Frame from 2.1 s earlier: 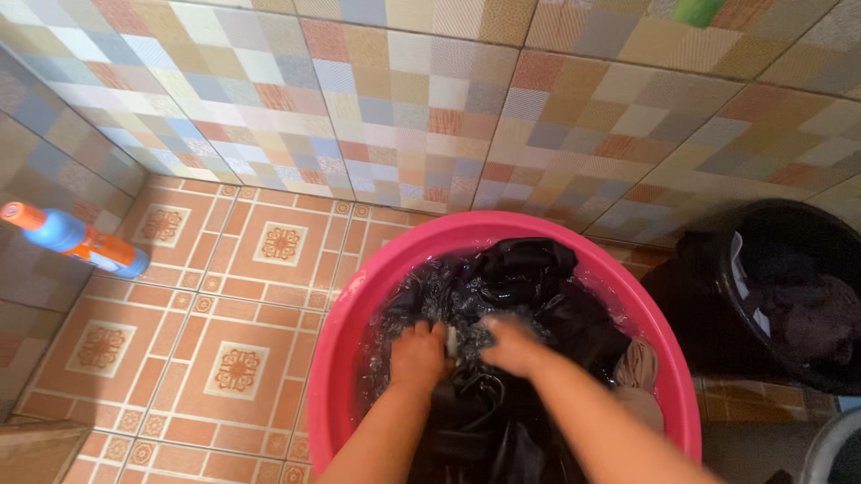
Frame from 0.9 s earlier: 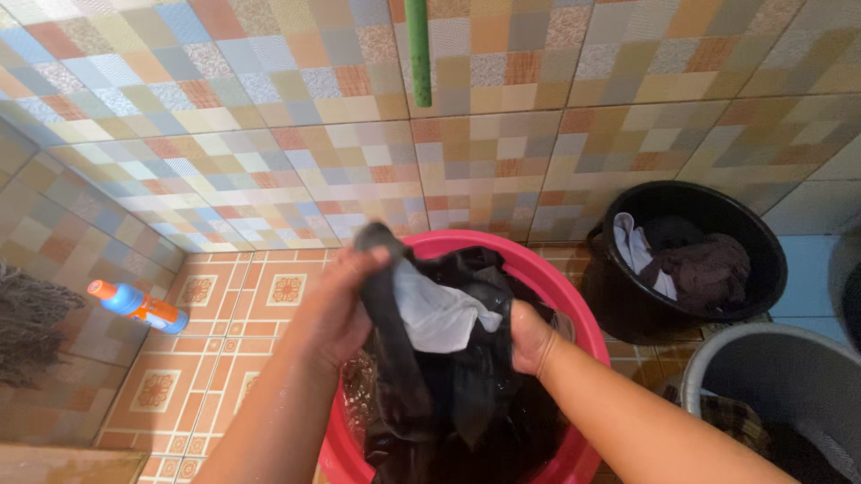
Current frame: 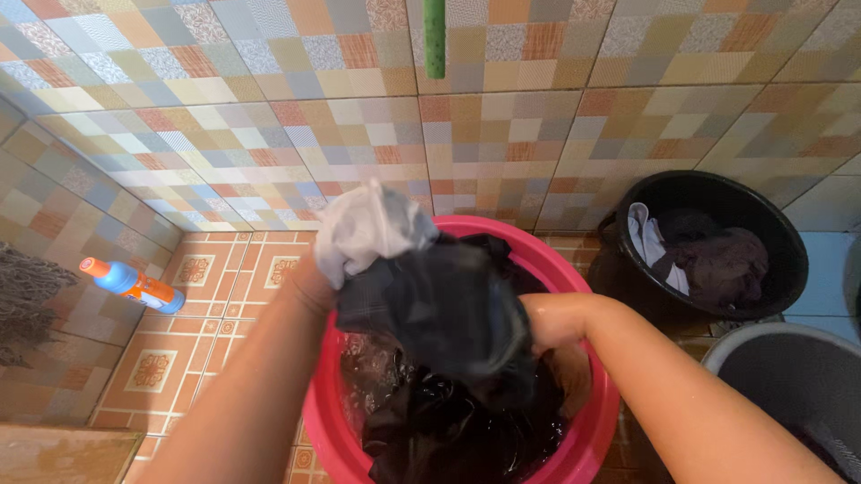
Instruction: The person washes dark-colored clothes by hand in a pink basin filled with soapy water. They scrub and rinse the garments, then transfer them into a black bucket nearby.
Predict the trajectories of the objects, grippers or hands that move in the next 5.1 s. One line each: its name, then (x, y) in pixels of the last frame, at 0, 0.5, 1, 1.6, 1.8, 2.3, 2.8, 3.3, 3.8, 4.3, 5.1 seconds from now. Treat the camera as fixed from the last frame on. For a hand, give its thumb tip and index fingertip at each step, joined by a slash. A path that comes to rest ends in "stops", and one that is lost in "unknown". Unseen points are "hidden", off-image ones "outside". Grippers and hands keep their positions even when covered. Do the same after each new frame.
dark shorts with white pockets: (430, 296) (442, 305) (442, 255) (445, 321) (449, 307) (434, 282) (431, 261) (451, 283) (458, 304) (421, 349) (442, 394)
left hand: (409, 248)/(415, 244) (329, 304)/(331, 304) (299, 271)/(315, 259) (411, 370)/(411, 342) (422, 351)/(417, 330) (355, 294)/(352, 285) (425, 265)/(419, 218) (445, 339)/(423, 302) (443, 335)/(430, 325) (416, 335)/(446, 355) (427, 354)/(432, 360)
right hand: (536, 349)/(502, 334) (551, 286)/(541, 269) (591, 212)/(559, 219) (460, 362)/(466, 328) (466, 341)/(466, 321) (502, 261)/(507, 249) (437, 265)/(427, 227) (451, 319)/(452, 293) (472, 325)/(468, 316) (371, 400)/(396, 388) (449, 333)/(428, 342)

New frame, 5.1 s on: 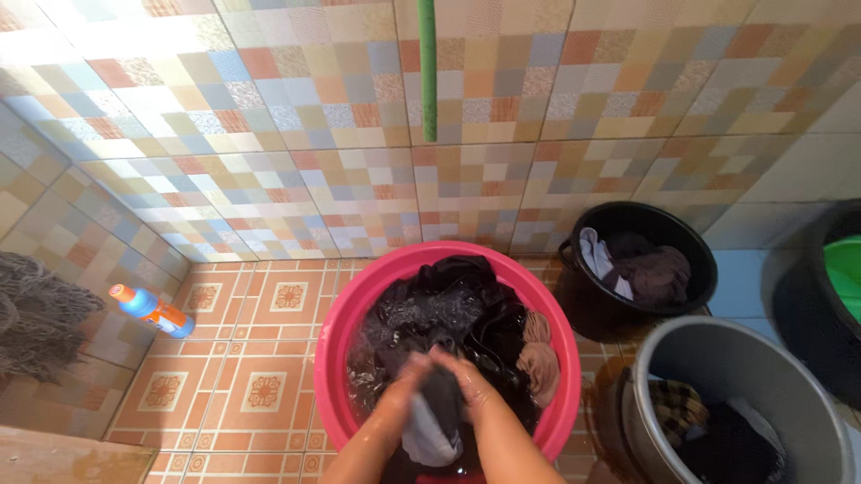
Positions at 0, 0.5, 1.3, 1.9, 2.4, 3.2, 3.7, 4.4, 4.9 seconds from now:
dark shorts with white pockets: (433, 401) (425, 378) (413, 362) (421, 315) (459, 371) (483, 384) (489, 386) (508, 413) (470, 370)
left hand: (420, 365)/(424, 373) (396, 306)/(414, 314) (405, 341)/(411, 339) (472, 401)/(472, 369) (443, 439)/(442, 377) (461, 420)/(447, 413) (476, 403)/(495, 417) (502, 376)/(524, 385) (487, 404)/(465, 347)
right hand: (438, 346)/(420, 356) (405, 351)/(431, 297) (415, 332)/(433, 321) (435, 344)/(449, 282) (481, 382)/(481, 359) (507, 451)/(491, 408) (503, 413)/(504, 382) (552, 347)/(510, 331) (457, 390)/(463, 334)

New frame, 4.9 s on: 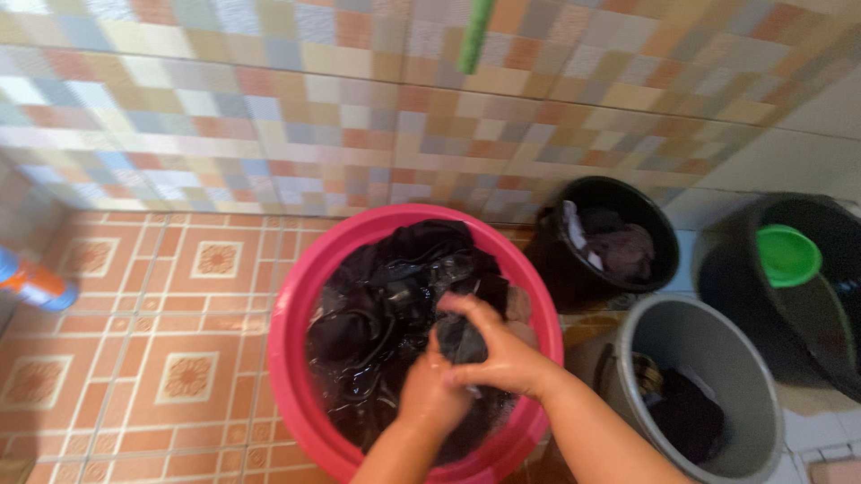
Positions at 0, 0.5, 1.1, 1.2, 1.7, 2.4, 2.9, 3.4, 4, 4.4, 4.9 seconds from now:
dark shorts with white pockets: (460, 350) (422, 364) (459, 385) (460, 386) (737, 323) (665, 351) stops
long black satin garment: (361, 343) (361, 343) (361, 343) (361, 343) (391, 351) (389, 362) (394, 348) (358, 346) (334, 330) (335, 337) (389, 347)
beige cloth: (519, 317) (519, 317) (519, 317) (519, 317) (519, 317) (519, 317) (514, 309) (456, 345) (516, 316) (510, 314) (506, 346)
left hand: (469, 384)/(442, 323) (405, 319)/(417, 317) (458, 378)/(457, 367) (454, 376)/(457, 364) (404, 356)/(380, 331) (395, 394)/(388, 383) (330, 315)/(328, 294) (347, 322)/(299, 291) (449, 394)/(420, 331) (392, 388)/(382, 370) (382, 335)/(378, 317)
right hand: (448, 373)/(452, 310) (430, 450)/(428, 432) (461, 360)/(440, 374) (464, 351)/(449, 363) (750, 279)/(797, 278) (450, 404)/(440, 344) (484, 350)/(489, 309) (462, 315)/(467, 312) (535, 300)/(517, 277) (454, 308)/(459, 283) (451, 297)/(443, 273)

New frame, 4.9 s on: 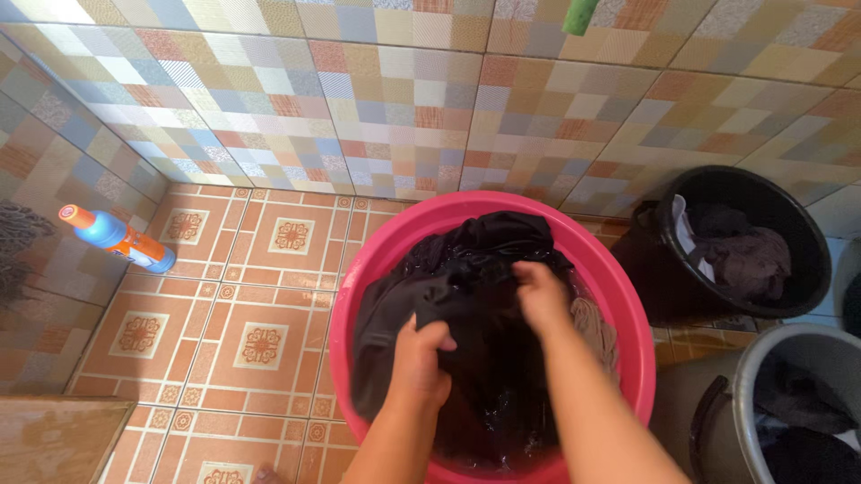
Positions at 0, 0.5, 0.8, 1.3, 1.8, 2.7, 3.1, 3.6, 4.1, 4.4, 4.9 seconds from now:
long black satin garment: (451, 343) (477, 325) (505, 378) (466, 365) (446, 355) (550, 294) (644, 265) (505, 336) (466, 357) (457, 342) (488, 347)
left hand: (446, 336)/(443, 315) (400, 368)/(432, 262) (416, 333)/(411, 295) (423, 394)/(427, 347) (449, 393)/(451, 357) (657, 186)/(635, 156) unknown
right hand: (522, 295)/(516, 268) (579, 265)/(572, 257) (588, 289)/(593, 270) (486, 443)/(477, 383) (470, 410)/(459, 385) (539, 351)/(535, 284) (568, 298)/(537, 230) (626, 308)/(618, 287) (493, 435)/(489, 387) (490, 434)/(484, 395) (576, 339)/(558, 312)

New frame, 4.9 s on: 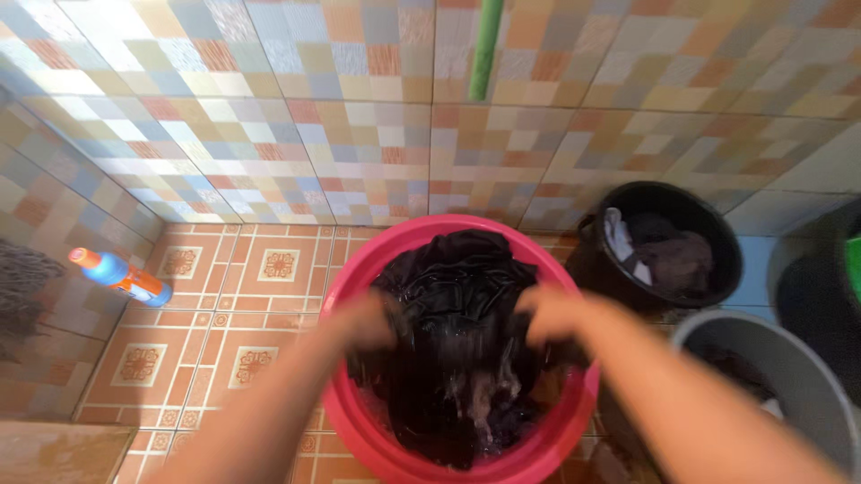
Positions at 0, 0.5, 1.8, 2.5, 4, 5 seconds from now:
long black satin garment: (457, 356) (504, 184) (419, 322) (411, 330) (413, 325) (413, 335)
beige cloth: (549, 383) (549, 383) (549, 383) (549, 383) (549, 383) (536, 290)
left hand: (386, 342)/(393, 325) (332, 31)/(344, 22) (393, 399)/(394, 373) (337, 424)/(350, 396) (336, 362)/(318, 389) (334, 362)/(315, 390)
right hand: (539, 345)/(524, 321) (757, 36)/outside (451, 444)/(434, 424) (424, 445)/(415, 435) (494, 321)/(530, 311) (539, 255)/(550, 245)

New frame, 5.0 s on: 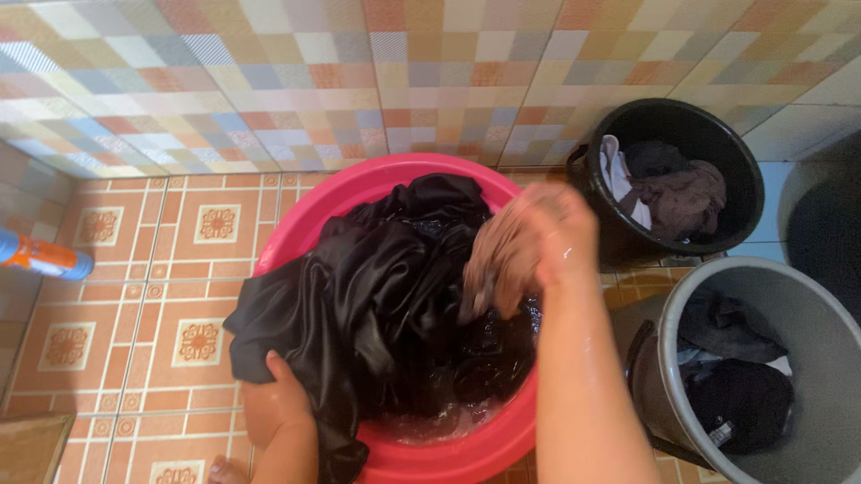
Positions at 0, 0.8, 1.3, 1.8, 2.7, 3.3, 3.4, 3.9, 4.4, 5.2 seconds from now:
long black satin garment: (370, 309) (347, 320) (361, 313) (358, 313) (362, 314) (361, 315) (362, 316) (355, 315) (365, 318) (375, 313)
beige cloth: (509, 255) (460, 250) stops
right hand: (511, 209)/(525, 195) (401, 311)/(405, 292) (483, 319)/(493, 315) (424, 318)/(426, 310) (433, 292)/(432, 284) (460, 296)/(459, 289) (464, 301)/(464, 295) (506, 285)/(507, 269) (451, 307)/(447, 319) (374, 380)/(366, 385)

